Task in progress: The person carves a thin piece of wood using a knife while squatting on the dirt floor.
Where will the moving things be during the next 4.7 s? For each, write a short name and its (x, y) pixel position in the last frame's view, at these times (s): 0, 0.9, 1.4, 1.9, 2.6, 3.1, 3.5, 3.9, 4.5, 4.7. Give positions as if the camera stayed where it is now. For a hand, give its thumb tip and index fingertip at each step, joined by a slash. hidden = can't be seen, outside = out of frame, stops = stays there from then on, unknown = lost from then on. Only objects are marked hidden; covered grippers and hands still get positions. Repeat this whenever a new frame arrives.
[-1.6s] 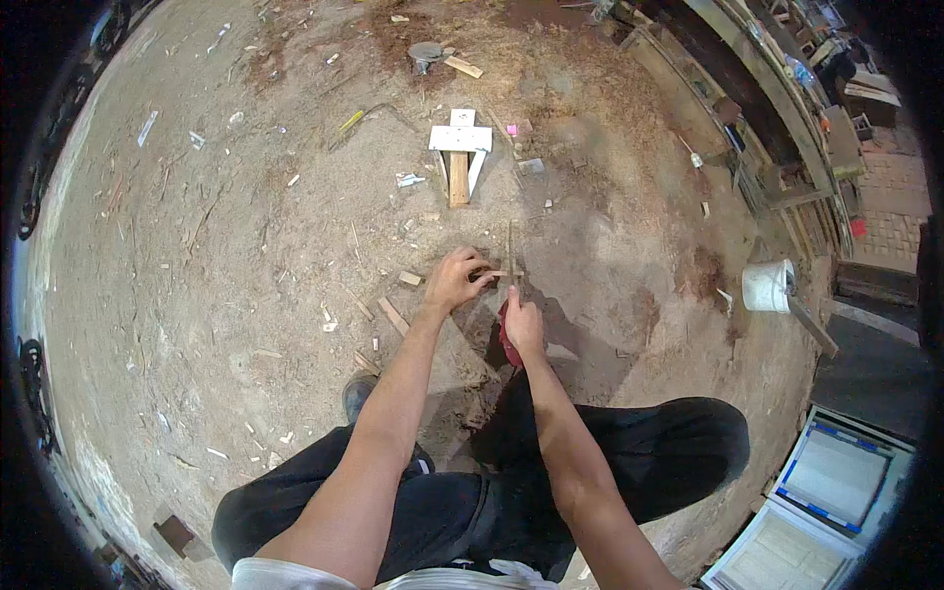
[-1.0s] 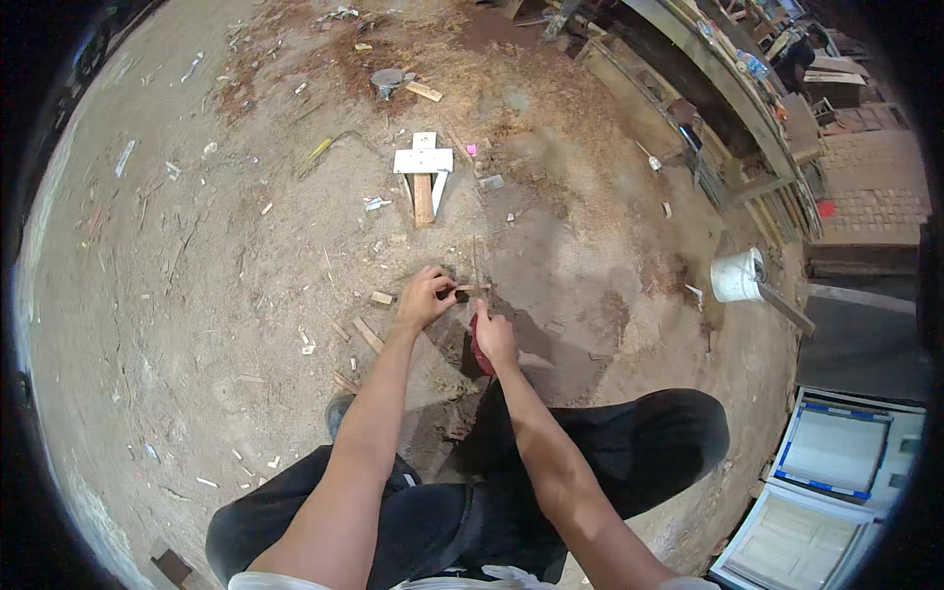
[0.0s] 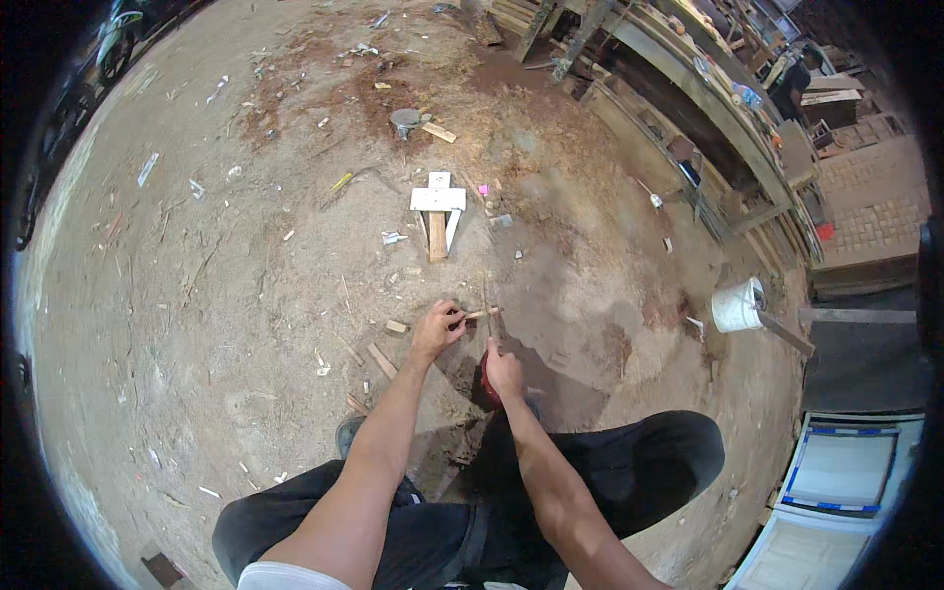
left hand: (463, 325)/(465, 315) (467, 325)/(467, 317) (464, 324)/(467, 314) (465, 324)/(467, 315) (464, 324)/(465, 315) (446, 325)/(441, 312) (450, 320)/(448, 307) (453, 318)/(453, 307) (463, 316)/(464, 302) (461, 317)/(464, 304)

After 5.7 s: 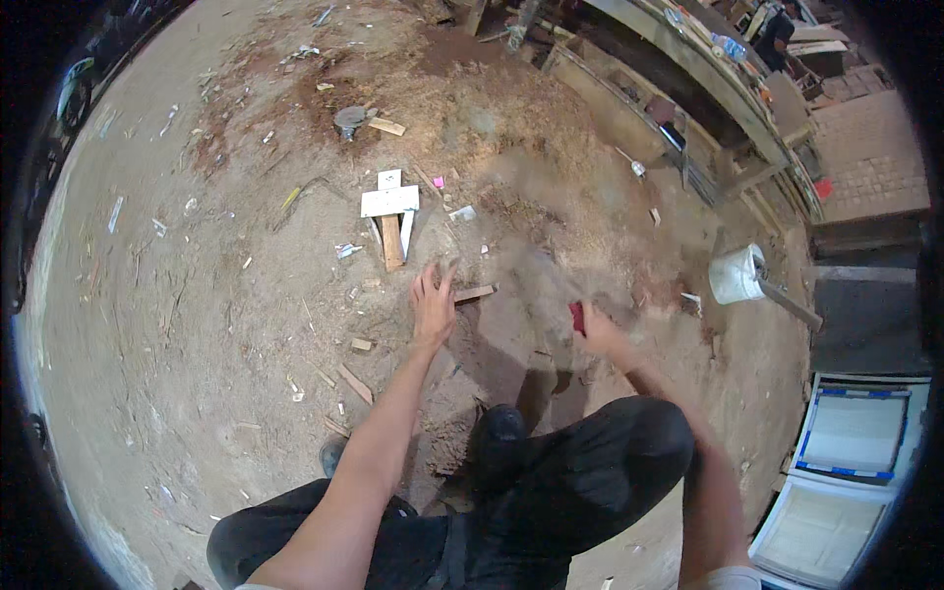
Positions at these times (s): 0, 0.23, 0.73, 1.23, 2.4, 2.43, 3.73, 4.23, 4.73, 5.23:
thin wooden strip: (457, 296) (457, 293) (457, 293) (457, 293) (457, 293) (457, 293) (431, 296) (435, 296) (433, 296) (443, 295)
hand saw with red cloth-wrapped handle: (569, 299) (554, 312) stops
long machete knife with wooden handle: hidden hidden hidden (676, 29) (646, 224) (624, 255) (498, 306) stops
left hand: (452, 293)/(454, 268) (468, 290)/(467, 257) (473, 292)/(463, 260) (473, 303)/(461, 267) (477, 292)/(468, 259) (474, 291)/(467, 261) (419, 311)/(414, 300) (412, 310)/(412, 297) (414, 309)/(415, 299) (417, 313)/(421, 298)
right hand: (577, 333)/(584, 301) (561, 339)/(571, 312) (653, 88)/(666, 78) (671, 39)/(692, 30) (673, 290)/(649, 280) (659, 306)/(635, 300) (507, 352)/(517, 355) (507, 353)/(514, 354) (509, 350)/(513, 357) (511, 345)/(515, 351)

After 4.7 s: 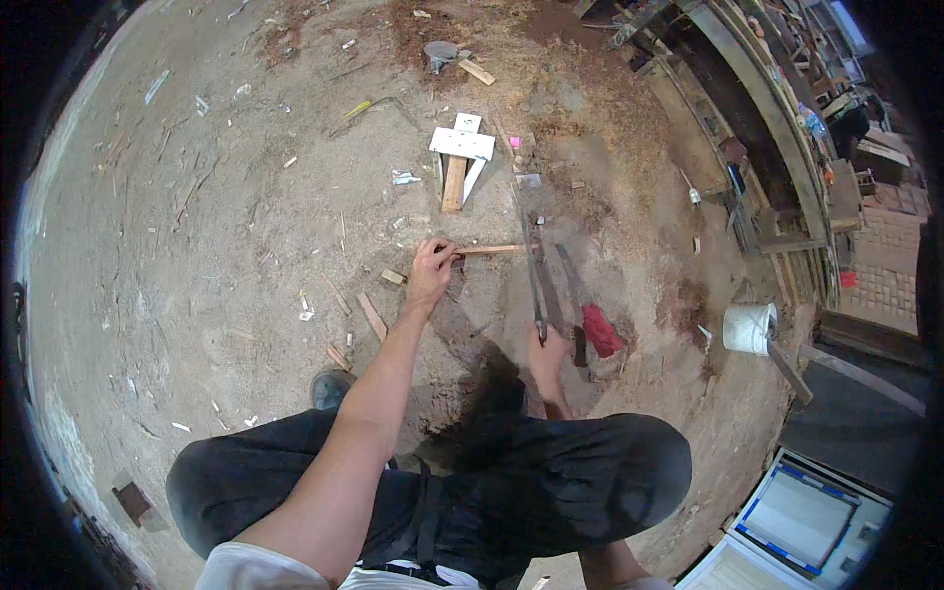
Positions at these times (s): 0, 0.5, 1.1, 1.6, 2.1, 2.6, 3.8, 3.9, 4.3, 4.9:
long machete knife with wooden handle: (533, 280) (539, 283) (540, 286) (541, 280) (556, 289) (540, 279) (551, 282) (547, 282) (590, 262) (575, 265)
right hand: (534, 326)/(535, 334) (540, 321)/(539, 328) (542, 325)/(530, 338) (542, 322)/(543, 331) (549, 321)/(551, 325) (543, 317)/(534, 334) (546, 323)/(544, 333) (546, 324)/(545, 332) (555, 318)/(548, 324) (568, 312)/(556, 326)

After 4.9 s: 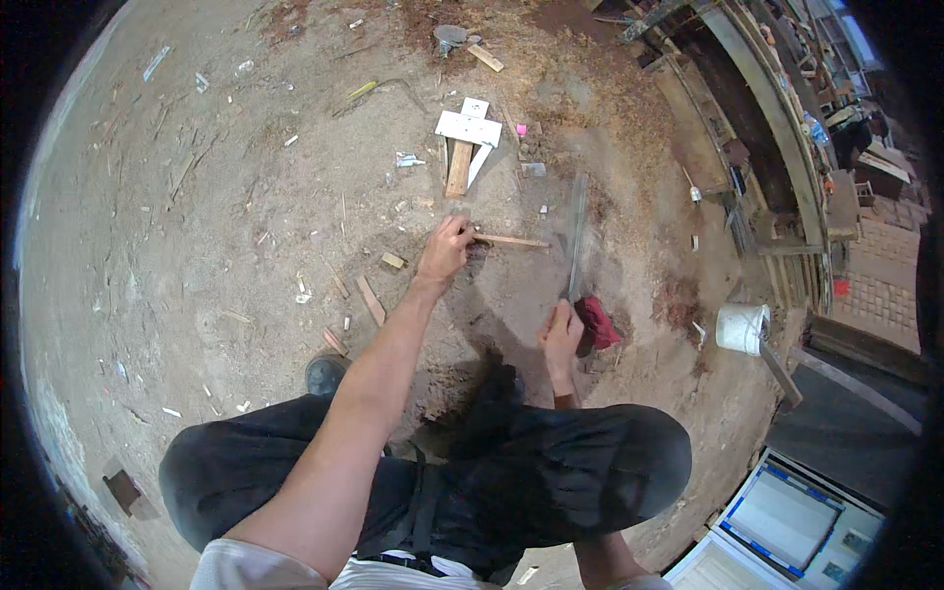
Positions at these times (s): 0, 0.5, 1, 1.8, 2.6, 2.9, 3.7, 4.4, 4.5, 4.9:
thin wooden strip: (497, 239) (499, 240) (501, 236) (481, 197) (542, 258) (624, 264) (662, 397) (673, 399) stops
long machete knife with wooden handle: (574, 255) (544, 264) (562, 266) (564, 267) (588, 316) (615, 346) (609, 432) (590, 402) (597, 415) (605, 424)
left hand: (464, 244)/(473, 234) (464, 244)/(472, 235) (468, 242)/(479, 232) (449, 212)/(453, 200) (503, 251)/(511, 242) (546, 253)/(549, 243) (586, 361)/(593, 358) (560, 377)/(575, 370) (550, 384)/(565, 379) (542, 386)/(561, 381)
right hand: (565, 302)/(553, 315) (541, 300)/(541, 315) (566, 302)/(550, 318) (552, 314)/(553, 327) (567, 357)/(566, 364) (580, 399)/(577, 398) (578, 451)/(569, 453) (566, 435)/(557, 434) (565, 434)/(556, 434) (571, 444)/(559, 443)

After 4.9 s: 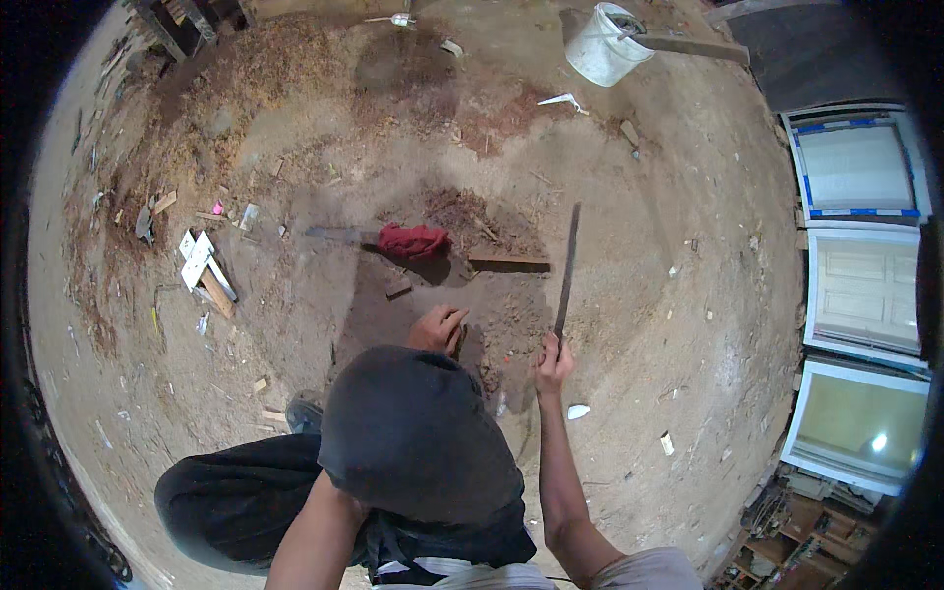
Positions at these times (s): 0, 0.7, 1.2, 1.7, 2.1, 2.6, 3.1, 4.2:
long machete knife with wooden handle: (566, 285) (543, 283) (552, 284) (558, 280) (623, 295) (556, 273) (556, 284) (550, 281)
left hand: (457, 329)/(465, 309) (472, 313)/(482, 284) (491, 294)/(490, 259) (492, 297)/(492, 262) (466, 299)/(467, 266) (471, 294)/(479, 261) (478, 263)/(486, 241) (479, 259)/(487, 253)
right hand: (550, 338)/(542, 344) (549, 324)/(537, 342) (552, 331)/(545, 347) (555, 329)/(548, 340) (582, 342)/(570, 347) (555, 316)/(550, 335) (554, 330)/(547, 343) (547, 318)/(546, 327)

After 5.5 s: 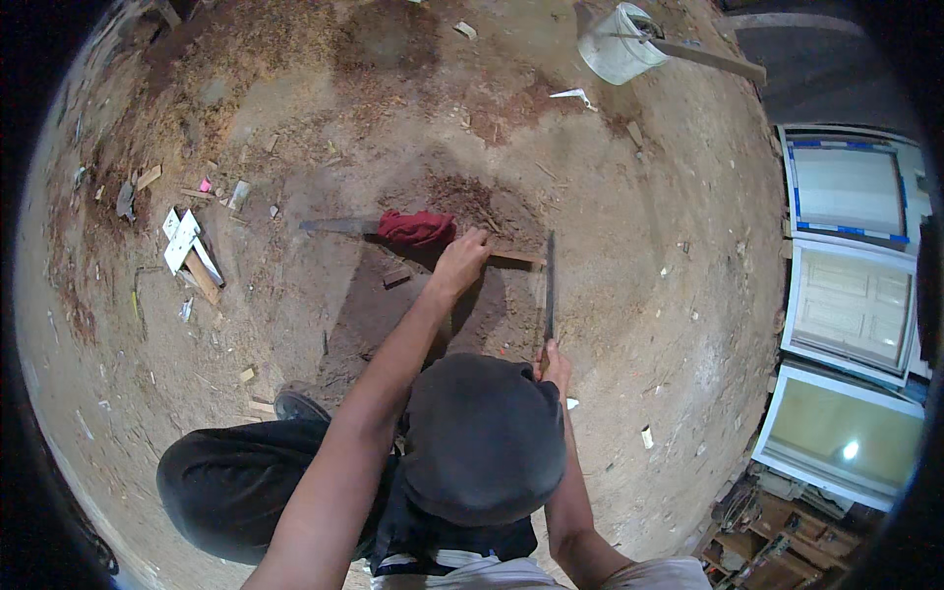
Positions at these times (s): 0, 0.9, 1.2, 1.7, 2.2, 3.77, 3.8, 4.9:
long machete knife with wooden handle: (550, 298) (547, 300) (601, 308) (572, 310) (592, 292) (604, 297) (605, 295) (569, 302)
right hand: (555, 338)/(541, 355) (549, 348)/(540, 362) (563, 353)/(550, 360) (575, 348)/(552, 362) (564, 349)/(551, 361) (585, 347)/(568, 358) (581, 347)/(566, 359) (571, 342)/(553, 356)

